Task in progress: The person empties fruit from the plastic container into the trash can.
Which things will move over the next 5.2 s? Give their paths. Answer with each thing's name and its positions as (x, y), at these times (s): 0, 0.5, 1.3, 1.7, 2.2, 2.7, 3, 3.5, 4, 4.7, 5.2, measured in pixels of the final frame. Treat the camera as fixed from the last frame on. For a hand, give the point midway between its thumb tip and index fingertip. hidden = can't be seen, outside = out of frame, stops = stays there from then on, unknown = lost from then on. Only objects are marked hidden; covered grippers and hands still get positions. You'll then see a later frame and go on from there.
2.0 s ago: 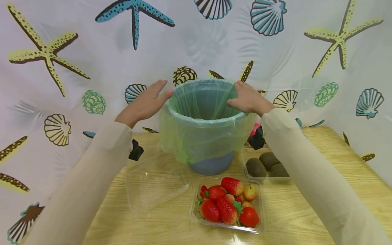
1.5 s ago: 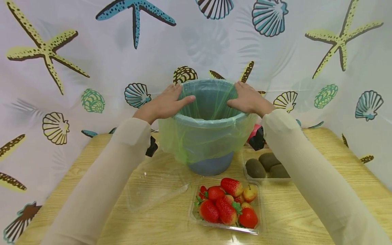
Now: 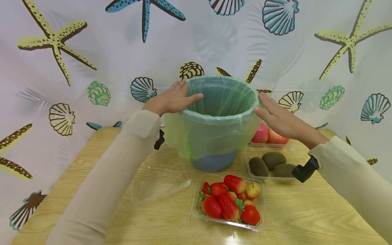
clear plastic strawberry container: (229, 203) (229, 203) (229, 203) (229, 203) (229, 203) (228, 204) (230, 203) (231, 205) (233, 200) (264, 181) (275, 170)
pile of strawberries and small yellow fruit: (230, 200) (230, 200) (230, 200) (230, 200) (230, 200) (228, 200) (230, 200) (231, 201) (233, 194) (263, 176) (275, 166)
right hand: (239, 103) (247, 133) (248, 173) (248, 187) (244, 198) (241, 196) (240, 192) (239, 193) (243, 189) (271, 173) unknown

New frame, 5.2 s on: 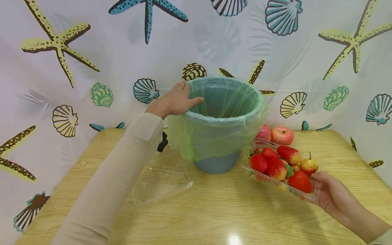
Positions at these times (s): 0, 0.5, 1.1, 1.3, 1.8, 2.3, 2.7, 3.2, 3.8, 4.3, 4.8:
clear plastic strawberry container: (279, 172) (289, 162) (295, 148) (298, 141) (310, 116) (304, 93) (282, 84) (246, 82) (233, 90) (229, 90) (228, 90)
pile of strawberries and small yellow fruit: (278, 167) (289, 158) (297, 144) (299, 137) (312, 113) (306, 89) (283, 79) (248, 78) (233, 88) (227, 96) (222, 99)

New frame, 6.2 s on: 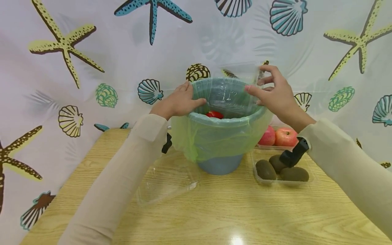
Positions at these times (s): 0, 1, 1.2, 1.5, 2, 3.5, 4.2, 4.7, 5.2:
clear plastic strawberry container: (233, 89) (243, 85) (248, 85) (259, 85) (284, 94) (306, 154) (275, 179) (255, 200) (238, 204)
right hand: (235, 82) (256, 79) (259, 80) (267, 82) (286, 87) (311, 146) (280, 167) (260, 181) (245, 183)

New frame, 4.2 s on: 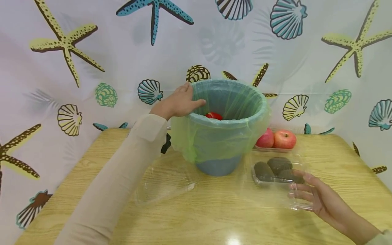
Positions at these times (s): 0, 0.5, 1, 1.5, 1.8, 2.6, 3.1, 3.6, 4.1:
clear plastic strawberry container: (274, 181) (254, 202) (237, 205) (231, 206) stops
right hand: (279, 169) (258, 182) (243, 184) (242, 186) (242, 186) (280, 179) (289, 167) stops

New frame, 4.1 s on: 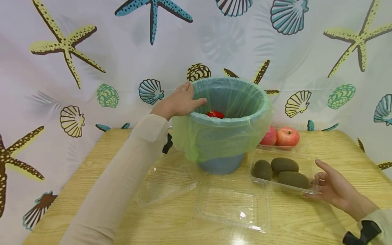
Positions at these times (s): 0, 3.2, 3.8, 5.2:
clear plastic kiwi container: (284, 174) (316, 102) (296, 85) (244, 82)
bunch of three brown kiwis: (281, 171) (313, 101) (294, 85) (243, 84)
right hand: (294, 164) (329, 105) (308, 87) (251, 78)

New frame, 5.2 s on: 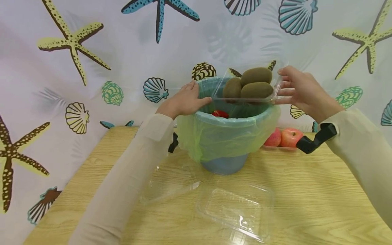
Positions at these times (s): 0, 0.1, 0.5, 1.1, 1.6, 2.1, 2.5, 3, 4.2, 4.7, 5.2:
clear plastic kiwi container: (250, 82) (248, 83) (244, 85) (243, 86) (244, 85) (242, 88) (243, 88) (248, 82) (290, 92) (319, 108) hidden
bunch of three brown kiwis: (249, 84) (248, 85) (245, 88) (243, 91) (245, 87) (212, 110) stops
right hand: (257, 78) (256, 79) (249, 81) (248, 80) (248, 81) (243, 83) (245, 82) (255, 79) (296, 90) (325, 109) unknown

